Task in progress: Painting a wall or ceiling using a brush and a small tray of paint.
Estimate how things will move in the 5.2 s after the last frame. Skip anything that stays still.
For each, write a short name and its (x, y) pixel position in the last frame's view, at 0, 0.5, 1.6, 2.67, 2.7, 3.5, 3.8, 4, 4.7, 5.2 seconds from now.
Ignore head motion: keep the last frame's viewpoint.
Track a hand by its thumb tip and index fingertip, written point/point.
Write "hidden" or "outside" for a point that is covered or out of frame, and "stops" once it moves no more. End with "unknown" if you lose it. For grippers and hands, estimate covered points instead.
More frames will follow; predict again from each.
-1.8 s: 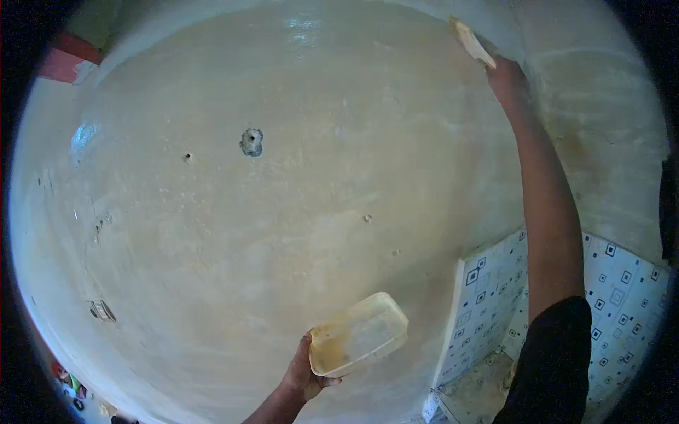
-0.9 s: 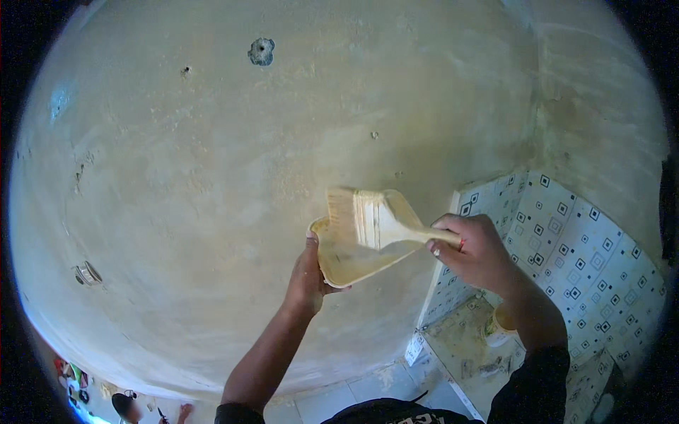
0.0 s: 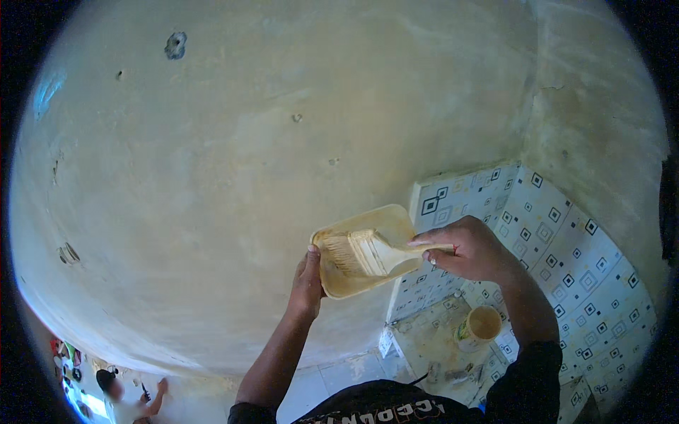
wide wooden paintbrush: (371, 253) (406, 223) (390, 181) (449, 214) (451, 215) (451, 234) (443, 241) (437, 235) (535, 14) (539, 5)
rectangular plastic paint tray: (365, 251) (389, 254) (370, 252) (408, 247) (409, 246) (405, 256) (399, 262) (395, 266) (380, 266) (400, 241)
left hand: (309, 246)/(331, 246) (335, 240)/(355, 242) (311, 243)/(336, 246) (367, 234)/(387, 239) (368, 235)/(389, 239) (365, 239)/(386, 248) (360, 244)/(384, 253) (352, 249)/(375, 259) (332, 257)/(358, 263) (356, 236)/(376, 240)
right hand: (431, 255)/(416, 242) (456, 234)/(446, 219) (427, 225)/(420, 216) (480, 248)/(477, 240) (482, 248)/(479, 240) (473, 279)/(474, 265) (471, 284)/(469, 273) (469, 281)/(460, 275) (555, 43)/(551, 52) (548, 19)/(552, 24)

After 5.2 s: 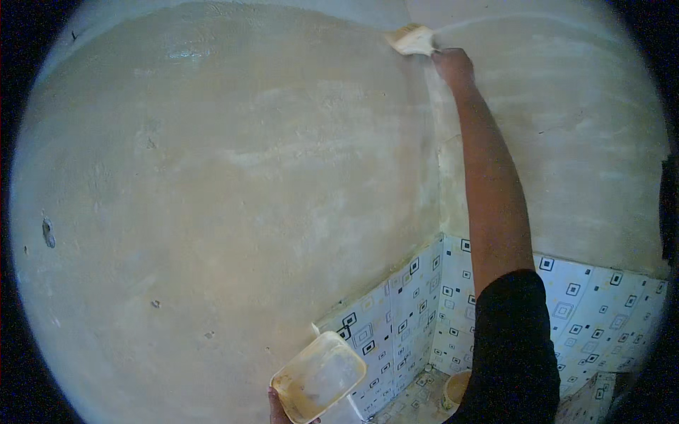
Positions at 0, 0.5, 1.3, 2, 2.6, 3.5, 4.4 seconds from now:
wide wooden paintbrush: (415, 41) (364, 29) (440, 66) (329, 115) (359, 130) (403, 161) (443, 184)
rectangular plastic paint tray: (317, 377) (327, 367) (317, 373) (328, 371) (319, 378) (320, 388) (334, 383)
left hand: (266, 388)/(294, 380) (277, 382)/(309, 376) (266, 389)/(295, 380) (280, 384)/(309, 376) (272, 392)/(298, 386) (272, 401)/(301, 392) (287, 396)/(315, 389)
right hand: (428, 54)/(435, 58) (389, 38)/(399, 22) (454, 69)/(460, 65) (380, 120)/(387, 106) (388, 139)/(397, 131) (421, 183)/(424, 185) (454, 208)/(461, 210)

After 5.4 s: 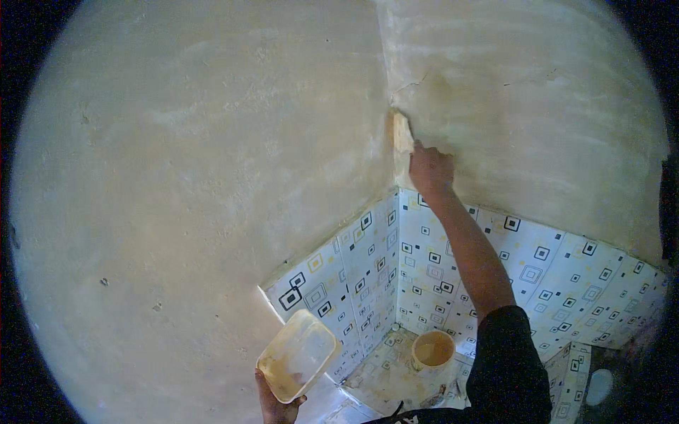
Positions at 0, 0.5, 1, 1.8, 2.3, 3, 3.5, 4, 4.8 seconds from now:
wide wooden paintbrush: (402, 134) (358, 194) (346, 215) (290, 265) (411, 177) (367, 176) (305, 201) (387, 151) (135, 368)
rectangular plastic paint tray: (298, 356) (306, 357) (308, 360) (293, 370) (279, 377) (293, 370) (299, 371) (282, 381) (213, 414)
left hand: (258, 369)/(282, 361) (262, 373)/(285, 362) (262, 375)/(288, 365) (245, 383)/(272, 373) (233, 396)/(260, 382) (247, 385)/(275, 374) (252, 388)/(278, 376) (237, 399)/(264, 387) outside/(202, 419)
right hand: (416, 160)/(419, 152) (371, 234)/(374, 211) (387, 235)/(380, 221) (343, 289)/(336, 268) (426, 194)/(433, 192) (401, 190)/(405, 185) (345, 231)/(349, 226) (409, 169)/(414, 167) (190, 400)/(185, 383)

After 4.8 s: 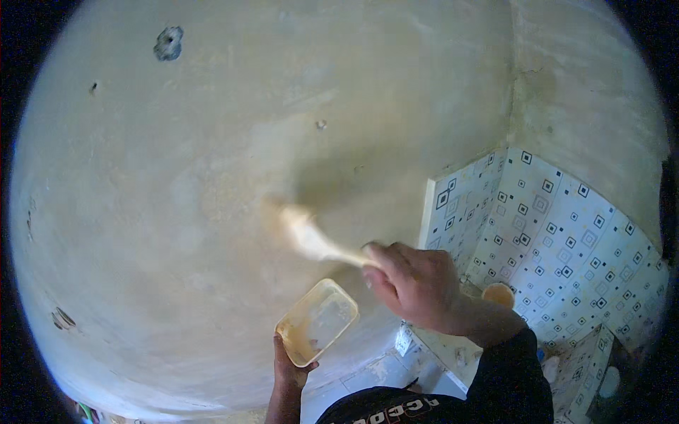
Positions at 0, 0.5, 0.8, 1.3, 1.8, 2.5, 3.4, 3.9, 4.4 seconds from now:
wide wooden paintbrush: (307, 234) (436, 193) (292, 269) (352, 244) (248, 334) (428, 247) (423, 267) (269, 339) (348, 310)
rectangular plastic paint tray: (317, 322) (273, 358) (270, 375) (285, 362) (294, 377) (332, 380) (337, 377) (308, 403) (295, 412)
left hand: (272, 335)/(298, 329) (232, 368)/(259, 363) (232, 384)/(256, 376) (245, 370)/(269, 363) (258, 377)/(276, 369) (293, 389)/(311, 380) (303, 383)/(317, 375) (273, 403)/(289, 398) (261, 412)/(279, 409)
right hand: (384, 265)/(388, 243) (455, 235)/(464, 229) (329, 317)/(336, 309) (389, 280)/(394, 276) (300, 356)/(304, 347) (433, 280)/(441, 270) (431, 293)/(432, 289) (300, 365)/(299, 352) (348, 344)/(355, 333)

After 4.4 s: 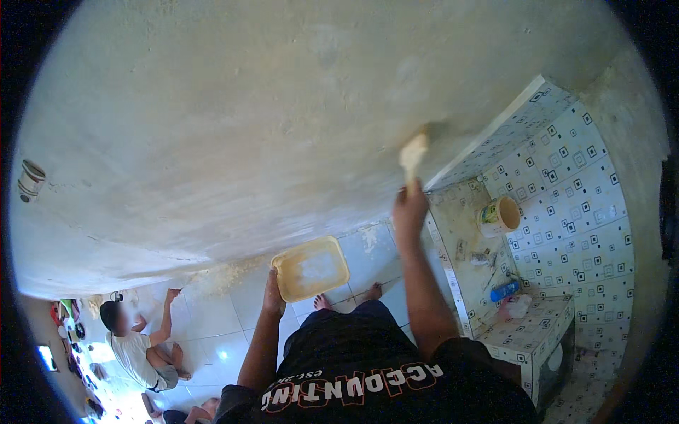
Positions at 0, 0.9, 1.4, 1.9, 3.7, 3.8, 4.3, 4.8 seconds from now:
wide wooden paintbrush: (414, 153) (419, 171) (403, 179) (372, 187) (432, 186) (402, 190) (416, 182) (373, 197)
rectangular plastic paint tray: (310, 268) (331, 295) (345, 303) (344, 287) (358, 230) stops
left hand: (271, 267)/(290, 263) (297, 306)/(311, 295) (315, 316)/(322, 302) (313, 297)/(322, 285) (334, 227)/(343, 222) (332, 228)/(340, 224) (340, 228)/(346, 227) (338, 229)/(345, 229)
right hand: (403, 190)/(412, 180) (413, 195)/(413, 194) (414, 202)/(414, 199) (385, 216)/(387, 210) (430, 205)/(436, 199) (407, 210)/(412, 202) (425, 203)/(430, 196) (384, 218)/(388, 212)

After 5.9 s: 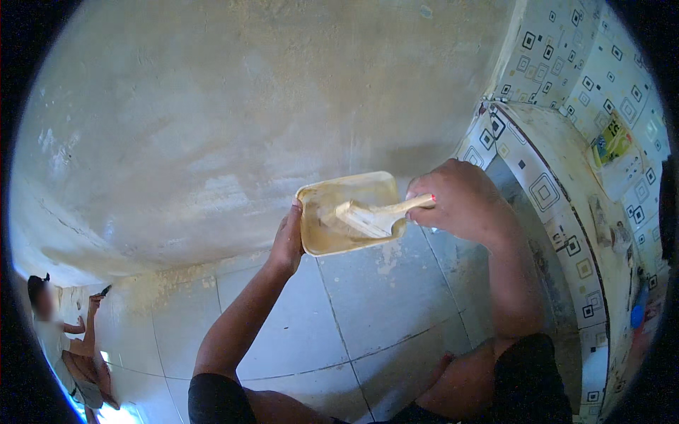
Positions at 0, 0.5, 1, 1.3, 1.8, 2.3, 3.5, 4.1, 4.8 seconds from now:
wide wooden paintbrush: (368, 219) (361, 216) (356, 141) (361, 121) (369, 86) (339, 107) (349, 113) (338, 146) (340, 143)
rectangular plastic paint tray: (350, 213) (344, 212) (332, 202) (329, 196) (331, 195) (334, 197) (327, 194) (322, 197) (321, 196)
left hand: (296, 201)/(319, 204) (294, 205)/(313, 208) (279, 194)/(302, 195) (276, 193)/(301, 193) (278, 192)/(303, 191) (281, 194)/(306, 193) (272, 192)/(301, 192) (267, 191)/(295, 192) (265, 189)/(293, 189)
right hand: (420, 212)/(423, 198) (410, 205)/(412, 193) (418, 160)/(420, 153) (418, 149)/(421, 144) (415, 137)/(409, 139) (392, 152)/(391, 155) (391, 156)/(396, 161) (388, 169)/(396, 168) (390, 164)/(397, 166)

